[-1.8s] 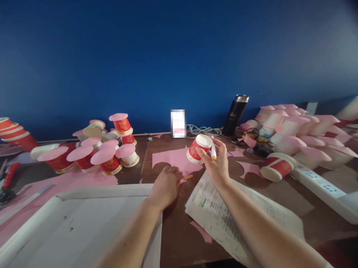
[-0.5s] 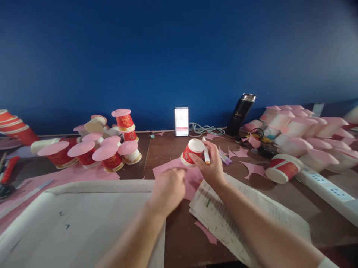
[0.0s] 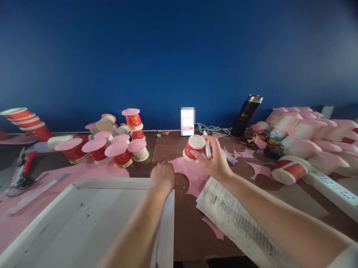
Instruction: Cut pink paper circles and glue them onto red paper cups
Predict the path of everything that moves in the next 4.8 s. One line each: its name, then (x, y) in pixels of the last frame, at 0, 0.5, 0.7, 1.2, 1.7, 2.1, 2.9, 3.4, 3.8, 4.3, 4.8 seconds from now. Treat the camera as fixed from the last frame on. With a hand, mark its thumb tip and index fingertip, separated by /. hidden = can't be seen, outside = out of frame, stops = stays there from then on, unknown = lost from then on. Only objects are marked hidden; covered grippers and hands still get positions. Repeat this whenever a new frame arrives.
red paper cup: (194, 148) (185, 148) (187, 149) (184, 155) (183, 156) stops
white marker pen: (208, 147) (198, 146) (199, 149) (194, 152) (193, 153) (192, 153) (191, 153) (192, 153) (204, 144) (201, 159) (198, 163)
left hand: (169, 174)/(170, 170) (167, 170)/(170, 169) (165, 169)/(168, 168) (161, 163)/(166, 160) (160, 163)/(165, 160) (160, 163)/(165, 161) (160, 162)/(164, 159) (173, 159)/(185, 152) stops
right hand: (195, 152)/(203, 138) (186, 149)/(194, 138) (188, 152)/(195, 139) (183, 157)/(190, 145) (183, 158)/(188, 147) (182, 159)/(187, 147) (181, 160)/(186, 148) (181, 161)/(186, 149) (198, 144)/(197, 141) (194, 166)/(189, 165) (192, 169)/(186, 168)

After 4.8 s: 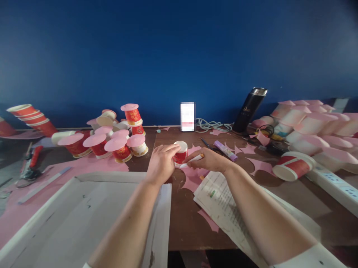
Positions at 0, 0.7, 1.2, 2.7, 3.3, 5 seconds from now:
white marker pen: (196, 158) (199, 157) (204, 152) (202, 145) (198, 142) hidden
left hand: (170, 156)/(182, 147) (170, 155)/(182, 147) (175, 155)/(183, 147) (181, 154)/(184, 149) (169, 156)/(183, 149) (169, 155)/(183, 148)
right hand: (190, 164)/(184, 163) (195, 162)/(190, 161) (199, 157)/(194, 156) (193, 147)/(197, 155) (189, 143)/(192, 151) unknown

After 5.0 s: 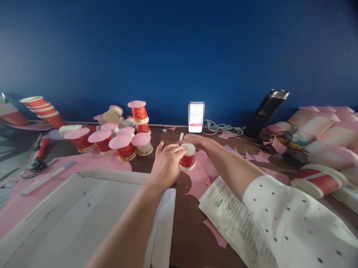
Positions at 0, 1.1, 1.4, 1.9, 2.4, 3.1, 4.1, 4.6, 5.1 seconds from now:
red paper cup: (188, 156) (188, 156) (188, 158) (192, 157) (190, 158) (189, 159) (245, 137) (255, 139) (249, 142)
white marker pen: hidden (176, 137) (220, 120) (191, 171) (187, 172) (220, 164) (251, 130) (259, 137) (254, 140)
left hand: (175, 158)/(190, 151) (175, 160)/(190, 151) (173, 160)/(189, 152) (179, 160)/(189, 152) (178, 157)/(190, 152) (177, 162)/(189, 153) (172, 155)/(175, 148) (175, 160)/(174, 154) (176, 165)/(173, 163)

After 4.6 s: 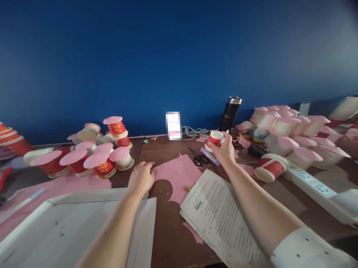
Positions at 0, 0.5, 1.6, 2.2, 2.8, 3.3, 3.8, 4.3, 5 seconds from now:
white marker pen: (224, 138) (222, 140) (217, 130) (209, 130) (190, 161) (184, 167) (185, 151) (183, 155) (181, 165)
orange marker cap: (187, 189) (187, 189) (187, 189) (187, 189) (187, 189) (182, 179) (176, 167) (167, 164) (165, 168)
pink paper sheet with round cutouts: (178, 173) (177, 173) (176, 171) (166, 161) (155, 154) stops
left hand: (155, 169)/(155, 163) (157, 173)/(155, 172) (159, 175)/(156, 173) (150, 159)/(148, 160) (149, 159)/(144, 158) (148, 162)/(146, 155) (176, 173)/(177, 167) (167, 167)/(170, 164) (167, 168)/(170, 163)
right hand: (210, 142)/(221, 132) (208, 146)/(219, 136) (215, 142)/(211, 133) (212, 141)/(205, 134) (191, 171)/(193, 168) (191, 184)/(189, 177) (176, 161)/(181, 155) (178, 162)/(175, 153) (180, 157)/(172, 164)

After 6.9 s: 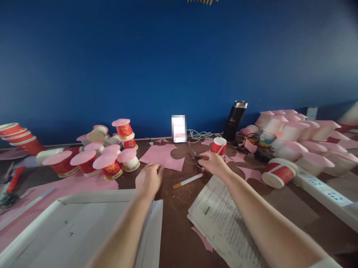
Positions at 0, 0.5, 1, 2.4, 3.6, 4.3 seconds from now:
pink paper sheet with round cutouts: (161, 157) (161, 157) (165, 156) (166, 154) (174, 157) (164, 145)
black-handled scissors: (196, 157) (209, 152) (212, 146) (206, 144) (214, 145) (184, 153)
left hand: (163, 167)/(163, 167) (152, 166)/(151, 161) (156, 156)/(149, 149) (156, 151)/(153, 147) (166, 152)/(170, 150) (167, 155)/(165, 149)
right hand: (199, 159)/(198, 159) (194, 157)/(190, 151) (193, 158)/(188, 152) (194, 155)/(190, 151) (186, 163)/(188, 155) (181, 169)/(177, 165)

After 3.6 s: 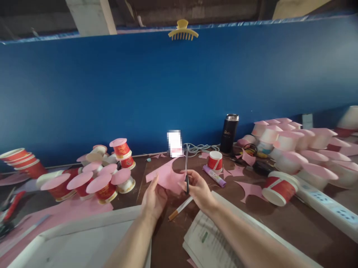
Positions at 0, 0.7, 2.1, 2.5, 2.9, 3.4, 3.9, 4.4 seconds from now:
pink paper sheet with round cutouts: (167, 177) (157, 165) (167, 169) (166, 170) (165, 172) stops
black-handled scissors: (187, 178) (177, 184) (180, 185) (177, 185) (177, 186) (177, 185) (177, 185) (175, 189)
left hand: (159, 172)/(164, 169) (159, 175)/(158, 168) (165, 177)/(163, 166) (160, 176)/(158, 165) (160, 176)/(157, 166) (159, 176)/(156, 165) stops
right hand: (178, 183)/(181, 174) (173, 191)/(170, 185) (175, 189)/(174, 181) (173, 191)/(171, 184) (174, 191)/(171, 184) (174, 193)/(170, 185) (174, 193)/(171, 183) (169, 194)/(168, 188)

